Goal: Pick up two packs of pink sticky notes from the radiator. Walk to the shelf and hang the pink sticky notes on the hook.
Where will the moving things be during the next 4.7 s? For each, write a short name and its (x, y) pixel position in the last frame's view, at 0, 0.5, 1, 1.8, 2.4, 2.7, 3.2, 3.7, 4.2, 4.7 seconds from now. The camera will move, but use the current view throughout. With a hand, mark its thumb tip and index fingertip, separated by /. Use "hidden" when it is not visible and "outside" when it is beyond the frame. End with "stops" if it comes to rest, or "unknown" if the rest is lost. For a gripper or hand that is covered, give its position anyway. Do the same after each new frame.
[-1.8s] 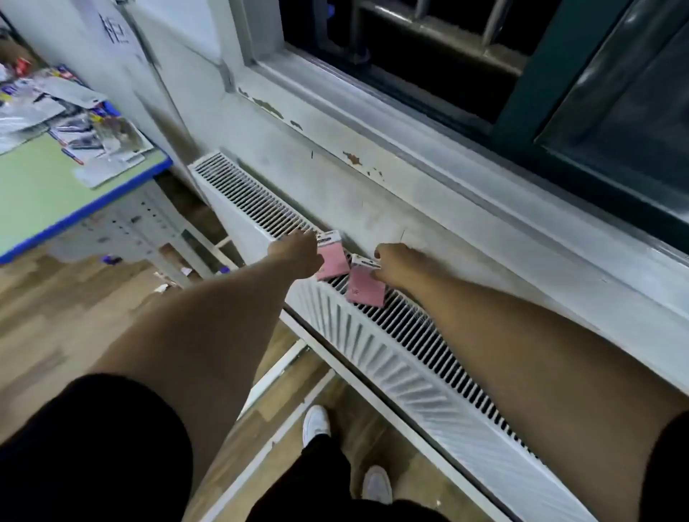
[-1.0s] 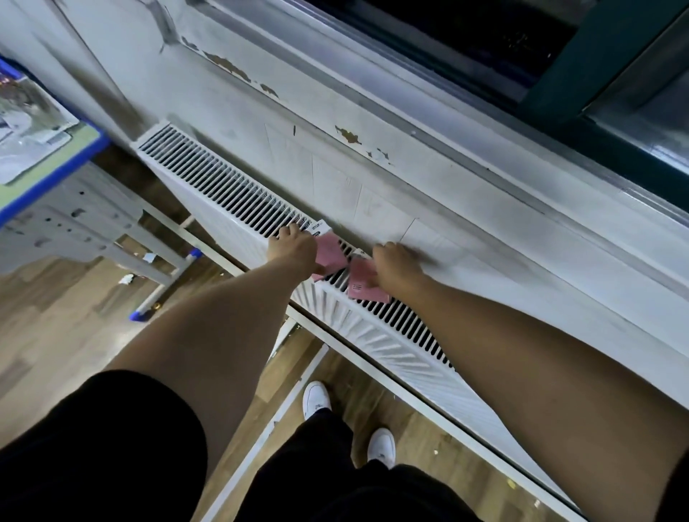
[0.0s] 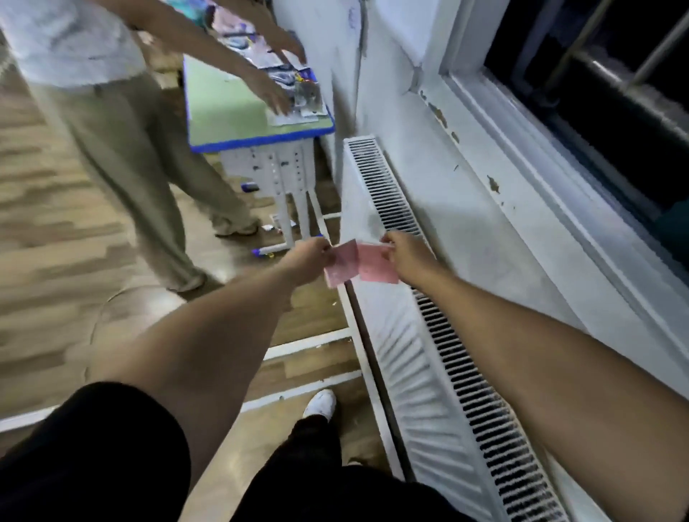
pink sticky note pack: (341, 263) (233, 356) outside hidden hidden hidden hidden hidden hidden hidden
pink sticky note pack: (377, 263) (276, 347) outside outside hidden hidden hidden hidden hidden hidden
left hand: (330, 254)/(329, 257) (217, 363)/(207, 351) outside unknown
right hand: (386, 252)/(384, 244) (273, 333)/(273, 322) outside unknown

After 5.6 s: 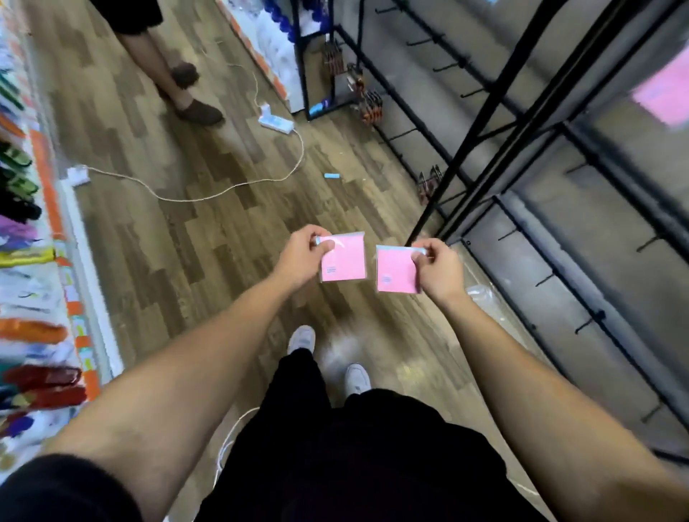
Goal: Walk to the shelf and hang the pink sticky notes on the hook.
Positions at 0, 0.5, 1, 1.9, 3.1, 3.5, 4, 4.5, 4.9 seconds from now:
pink sticky note pack: (342, 257) (423, 232) (550, 279) outside outside outside outside outside outside
pink sticky note pack: (397, 269) (456, 226) (639, 303) hidden hidden hidden hidden hidden hidden
left hand: (328, 243)/(327, 240) (419, 214)/(422, 212) (555, 260)/(555, 257) outside outside outside outside outside outside
right hand: (420, 255)/(413, 248) (494, 271)/(494, 265) (617, 344)/(624, 335) outside unknown

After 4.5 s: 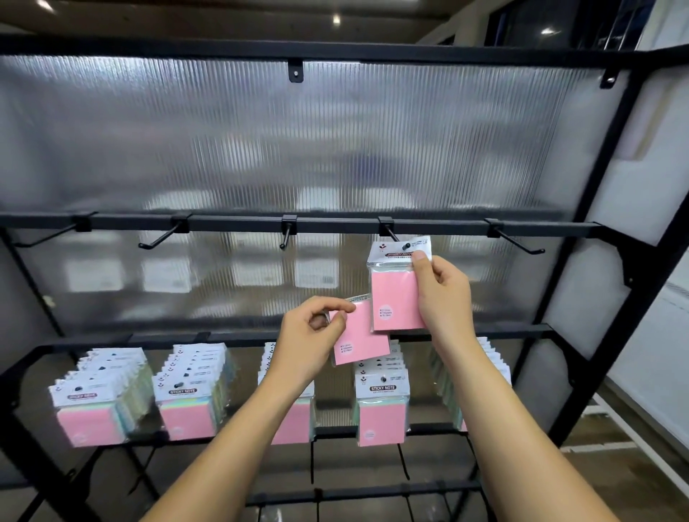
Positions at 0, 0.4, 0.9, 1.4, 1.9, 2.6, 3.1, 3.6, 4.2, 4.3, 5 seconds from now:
pink sticky note pack: (356, 332) (353, 330) (367, 366) (404, 372) (414, 304) (403, 288) (397, 275) stops
pink sticky note pack: (464, 420) (464, 420) (464, 420) (464, 420) (464, 420) (464, 420) (464, 420) (464, 420) (464, 420) (464, 420) (486, 402)
left hand: (339, 315)/(351, 310) (331, 316)/(343, 312) (346, 346)/(361, 344) (384, 357)/(395, 336) (348, 329)/(352, 319) (352, 329)/(357, 320) (357, 325)/(360, 318) (366, 363)/(363, 357) (366, 430)/(353, 436) (365, 433)/(351, 433) (386, 421)/(360, 425)
right hand: (417, 250)/(425, 288) (410, 251)/(416, 283) (388, 342)/(382, 369) (416, 327)/(408, 346) (436, 261)/(420, 278) (422, 245)/(415, 272) (414, 239)/(418, 272) (415, 322)/(414, 335) (431, 430)/(439, 444) (438, 437)/(448, 451) (482, 412)/(510, 408)

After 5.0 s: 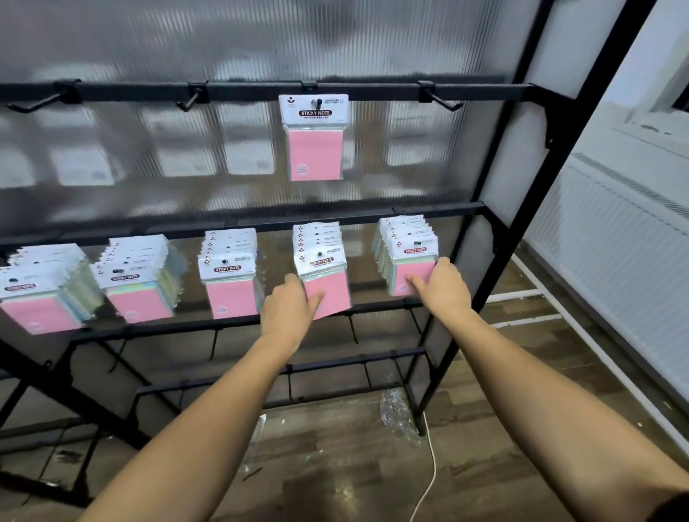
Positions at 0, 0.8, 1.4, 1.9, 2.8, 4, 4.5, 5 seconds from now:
pink sticky note pack: (324, 283) (328, 294) (286, 235) (270, 222) (270, 224) (319, 153) (317, 149) (314, 140)
pink sticky note pack: (413, 268) (405, 270) (335, 183) (325, 154) (304, 146) hidden hidden hidden
left hand: (322, 288)/(299, 294) (317, 295)/(303, 316) (275, 242)/(271, 257) (258, 228)/(258, 241) (251, 231)/(252, 239) (271, 223)/(274, 228) (280, 181)/(279, 194) (303, 135)/(286, 162)
right hand: (410, 276)/(436, 272) (425, 263)/(427, 284) (360, 168)/(355, 192) (352, 137)/(342, 157) (315, 201)/(308, 225) (347, 152)/(337, 170) (338, 142)/(349, 159) (334, 120)/(346, 138)

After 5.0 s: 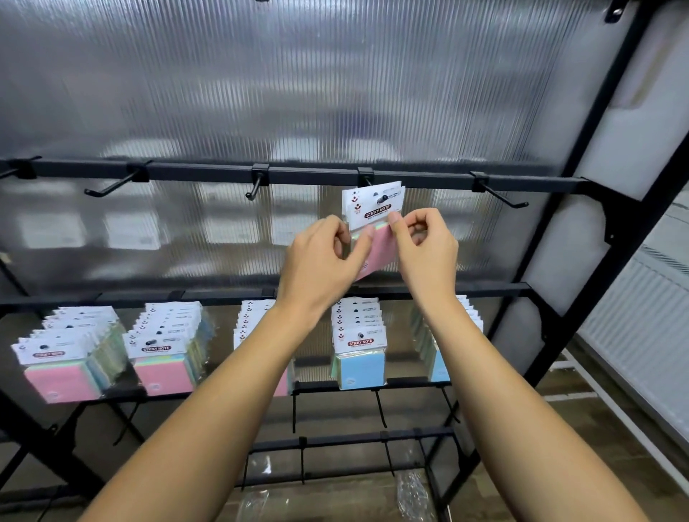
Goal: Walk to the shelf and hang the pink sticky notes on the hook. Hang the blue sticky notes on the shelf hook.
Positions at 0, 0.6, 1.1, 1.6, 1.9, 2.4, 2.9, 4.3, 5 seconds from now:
blue sticky note pack: (361, 361) (361, 361) (361, 361) (361, 361) (362, 360) (378, 364) (377, 373) (213, 292) (209, 299)
blue sticky note pack: (439, 367) (439, 367) (439, 367) (439, 367) (475, 368) (472, 366) (476, 378) (232, 259) (246, 244)
left hand: (366, 227)/(344, 251) (353, 214)/(338, 232) (355, 322)/(346, 335) (367, 379)/(338, 376) (372, 382)/(342, 378) (380, 381)/(358, 381) (366, 381)/(367, 411) (177, 299)/(182, 325) (176, 304)/(178, 326)
right hand: (394, 211)/(402, 226) (392, 209)/(397, 222) (405, 309)/(408, 323) (450, 369)/(472, 363) (456, 374)/(472, 366) (454, 370)/(472, 364) (474, 366)/(474, 375) (288, 256)/(278, 259) (283, 244)/(281, 244)

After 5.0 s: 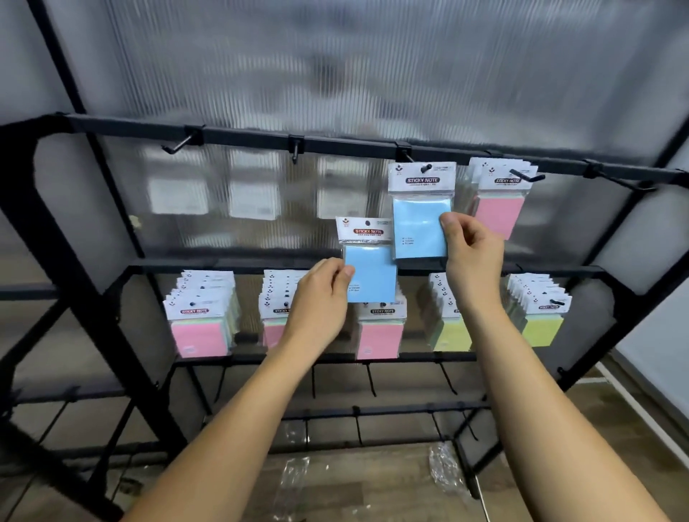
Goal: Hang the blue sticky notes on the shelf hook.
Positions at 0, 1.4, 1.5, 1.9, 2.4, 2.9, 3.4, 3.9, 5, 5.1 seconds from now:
blue sticky note pack: (368, 263) (434, 221) (436, 216) (428, 212) (427, 210) (419, 202) (409, 205) stops
blue sticky note pack: (421, 213) (388, 211) (388, 211) (388, 211) (388, 211) (388, 211) hidden hidden hidden hidden
yellow sticky note pack: (452, 328) (452, 328) (452, 328) (452, 328) (452, 328) (452, 328) (452, 328) (452, 328) (466, 327) (466, 328)
left hand: (346, 265)/(346, 285) (366, 269)/(370, 283) (368, 269)/(370, 283) (369, 266)/(371, 279) (367, 265)/(365, 275) (369, 266)/(367, 276) (364, 277)/(360, 286) (367, 327)/(359, 329) (386, 342)/(358, 343) (386, 344)/(361, 347)
right hand: (448, 215)/(438, 216) (459, 236)/(443, 248) (460, 229)/(444, 244) (452, 225)/(436, 236) (449, 224)/(434, 238) (440, 207)/(437, 238) (424, 229)/(413, 248) (402, 325)/(404, 339) (452, 335)/(474, 346) (448, 334)/(469, 352)

